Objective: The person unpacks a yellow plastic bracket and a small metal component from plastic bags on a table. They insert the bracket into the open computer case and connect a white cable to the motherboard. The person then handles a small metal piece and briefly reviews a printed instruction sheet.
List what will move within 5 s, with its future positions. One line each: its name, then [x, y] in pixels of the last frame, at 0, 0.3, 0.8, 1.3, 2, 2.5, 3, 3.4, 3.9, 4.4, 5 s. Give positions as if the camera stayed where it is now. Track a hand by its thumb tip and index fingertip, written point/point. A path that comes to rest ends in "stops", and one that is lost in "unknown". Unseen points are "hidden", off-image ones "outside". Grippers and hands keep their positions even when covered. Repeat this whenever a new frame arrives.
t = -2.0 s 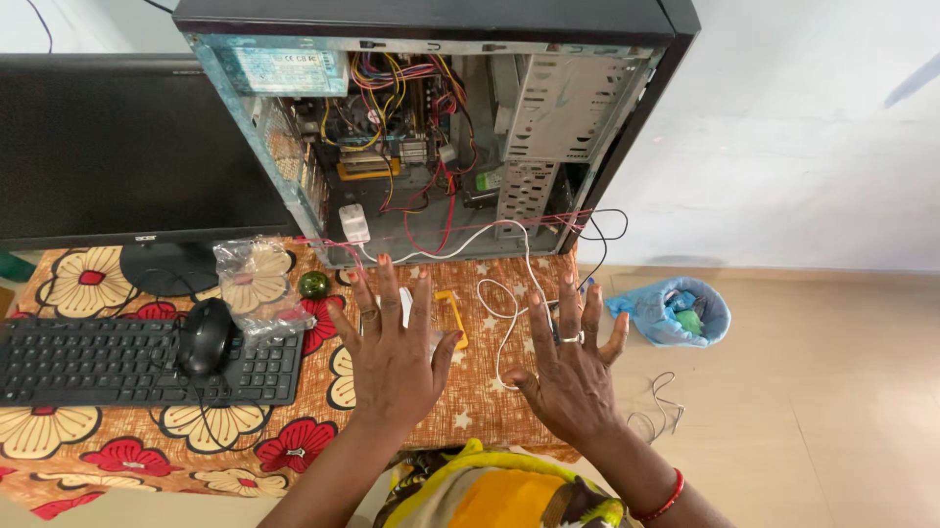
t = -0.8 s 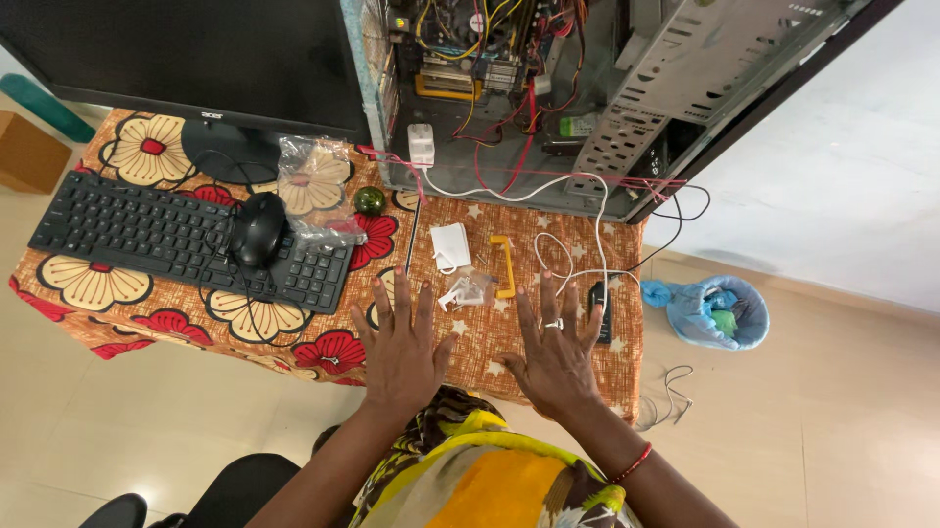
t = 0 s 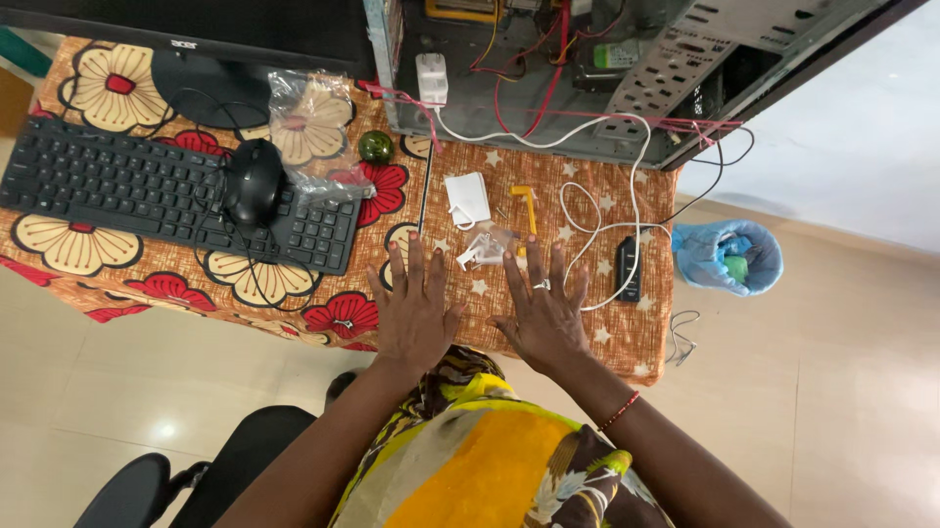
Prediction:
white plastic hook clip: [472, 254] [472, 254] [472, 254] [472, 254] [461, 260] [469, 253] [487, 236] [489, 234] [565, 190] [646, 188] [773, 186]
small clear plastic bag of parts: [493, 246] [493, 246] [493, 246] [493, 246] [485, 261] [478, 276] [482, 284] stops
left hand: [463, 302]/[436, 251] [464, 301]/[440, 247] [473, 293]/[458, 243] [471, 291]/[463, 251] [446, 271]/[438, 258] [459, 266]/[453, 245] [472, 254]/[470, 236] [479, 240]/[479, 218] [480, 186]/[461, 133] [529, 175]/[507, 105] [634, 179]/[628, 53]
right hand: [491, 320]/[509, 254] [489, 318]/[504, 254] [473, 317]/[486, 254] [473, 305]/[483, 257] [490, 275]/[488, 256] [475, 257]/[484, 250] [478, 244]/[492, 224] [499, 239]/[497, 222] [573, 201]/[588, 170] [664, 199]/[688, 169] [816, 203]/[873, 172]

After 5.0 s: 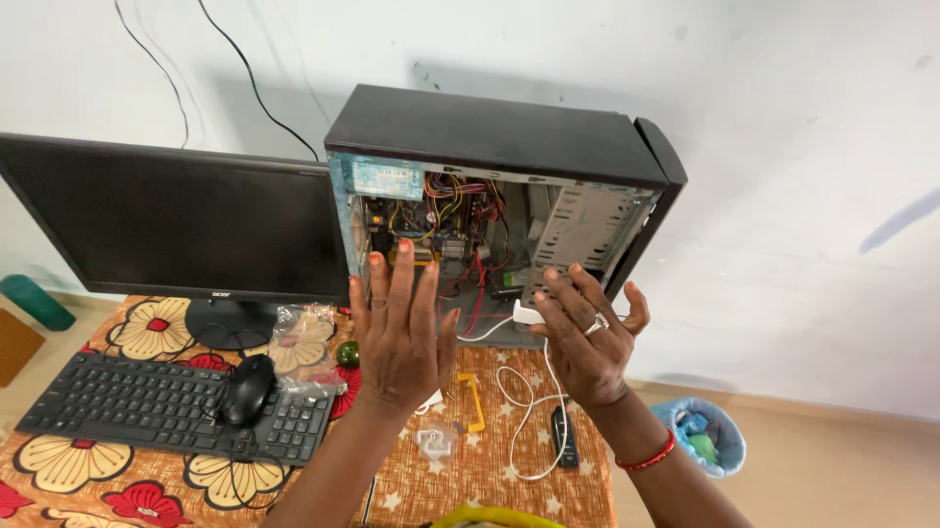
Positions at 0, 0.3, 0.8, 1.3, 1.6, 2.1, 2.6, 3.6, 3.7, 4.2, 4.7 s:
white plastic hook clip: [527, 314] [536, 330] [527, 329] [475, 310] [457, 294] [458, 289] [455, 281] [445, 267] [446, 267] [457, 256] [467, 244]
left hand: [453, 313]/[428, 268] [463, 323]/[439, 275] [460, 338]/[441, 291] [424, 322]/[412, 278] [411, 310]/[400, 268] [422, 307]/[414, 270] [435, 303]/[424, 270] [449, 278]/[441, 261] [448, 276]/[443, 264] [450, 269]/[447, 261] [445, 261]/[439, 246]
right hand: [532, 315]/[538, 299] [541, 330]/[545, 312] [529, 334]/[532, 311] [479, 313]/[482, 293] [462, 297]/[464, 279] [463, 292]/[465, 278] [459, 289]/[462, 271] [453, 273]/[450, 254] [454, 272]/[453, 253] [455, 263]/[465, 245] [470, 247]/[473, 238]

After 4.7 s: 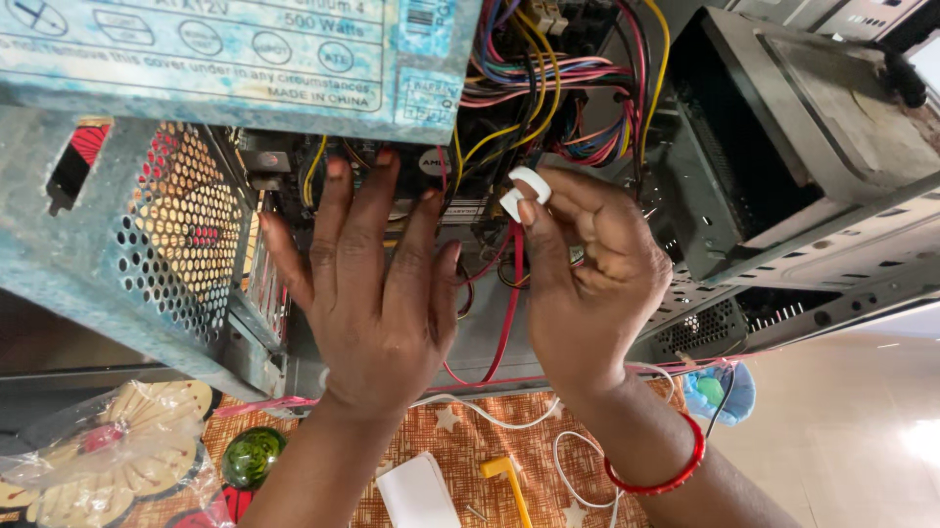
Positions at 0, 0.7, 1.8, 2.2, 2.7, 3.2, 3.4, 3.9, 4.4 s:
white plastic hook clip: [524, 192] [516, 172] [468, 155] stops
left hand: [452, 241]/[426, 193] [445, 232]/[431, 210] [464, 340]/[402, 269] outside/[395, 498] unknown
right hand: [527, 196]/[542, 170] [515, 178]/[544, 160] [616, 380]/[733, 221] unknown

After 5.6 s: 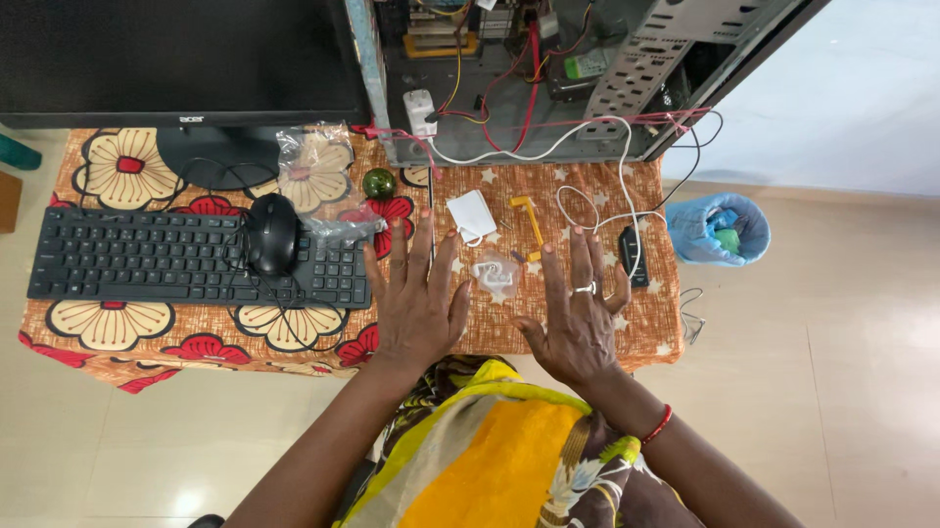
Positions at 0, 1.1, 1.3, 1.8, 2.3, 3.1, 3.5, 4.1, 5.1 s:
white plastic hook clip: [470, 236] [470, 236] [470, 236] [470, 236] [470, 236] [473, 235] [471, 233] [464, 230] [534, 233]
left hand: [466, 285]/[449, 236] [454, 298]/[438, 252] [455, 294]/[440, 248] [454, 284]/[438, 241] [451, 275]/[437, 236] [454, 273]/[438, 241] [455, 266]/[441, 237] [465, 248]/[454, 232] [510, 248]/[499, 220]
right hand: [517, 316]/[550, 250] [473, 312]/[497, 254] [473, 307]/[495, 251] [483, 284]/[507, 237] [480, 274]/[501, 232] [486, 247]/[489, 240] [485, 248]/[486, 238] [476, 242]/[474, 223] [550, 234]/[553, 220]

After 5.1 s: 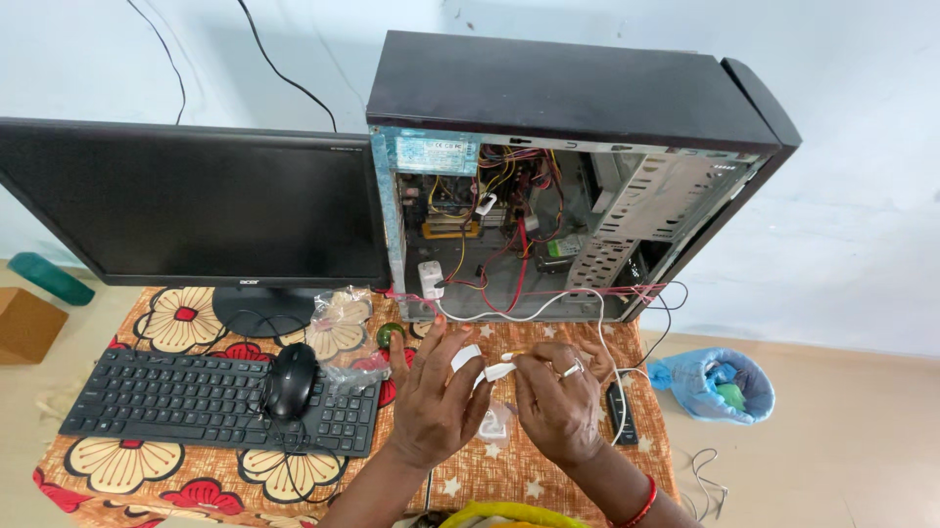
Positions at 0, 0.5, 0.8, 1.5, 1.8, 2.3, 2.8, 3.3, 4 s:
white plastic hook clip: [499, 370] [575, 382] [621, 385] [618, 365] [593, 333] [593, 294] [621, 287] [699, 281] [755, 283]
left hand: [487, 380]/[479, 358] [549, 384]/[547, 359] [584, 384]/[581, 362] [592, 379]/[579, 356] [568, 348]/[556, 325] [571, 310]/[561, 290] [599, 308]/[592, 290] [672, 302]/[672, 286] [716, 304]/[720, 291]
right hand: [517, 369]/[517, 360] [594, 372]/[599, 370] [638, 374]/[644, 360] [704, 402]/[764, 355] [693, 371]/[754, 320] [645, 334]/[684, 285] [652, 325]/[679, 284] [709, 307]/[728, 265] [742, 297]/[753, 279]

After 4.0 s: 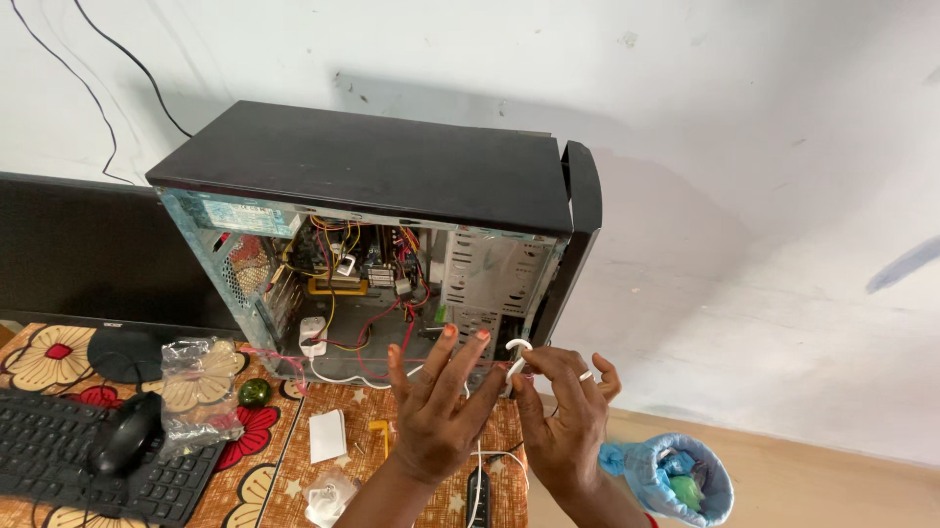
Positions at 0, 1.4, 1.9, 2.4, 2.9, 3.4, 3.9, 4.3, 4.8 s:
white plastic hook clip: [517, 361] [461, 317] [454, 318] [454, 311] stops
left hand: [493, 379]/[503, 367] [440, 315]/[434, 303] [444, 310]/[444, 310] [441, 313]/[441, 310] [446, 323]/[446, 310] [445, 316]/[436, 300] [454, 320]/[443, 305] [451, 321]/[447, 307] [455, 327]/[446, 312]
right hand: [515, 374]/[525, 357] [465, 318]/[472, 313] [456, 319]/[463, 321] [454, 312]/[460, 315] [456, 313]/[462, 316] [454, 310]/[459, 310] [452, 307]/[458, 311] [454, 311]/[456, 311] [460, 316]/[466, 308]

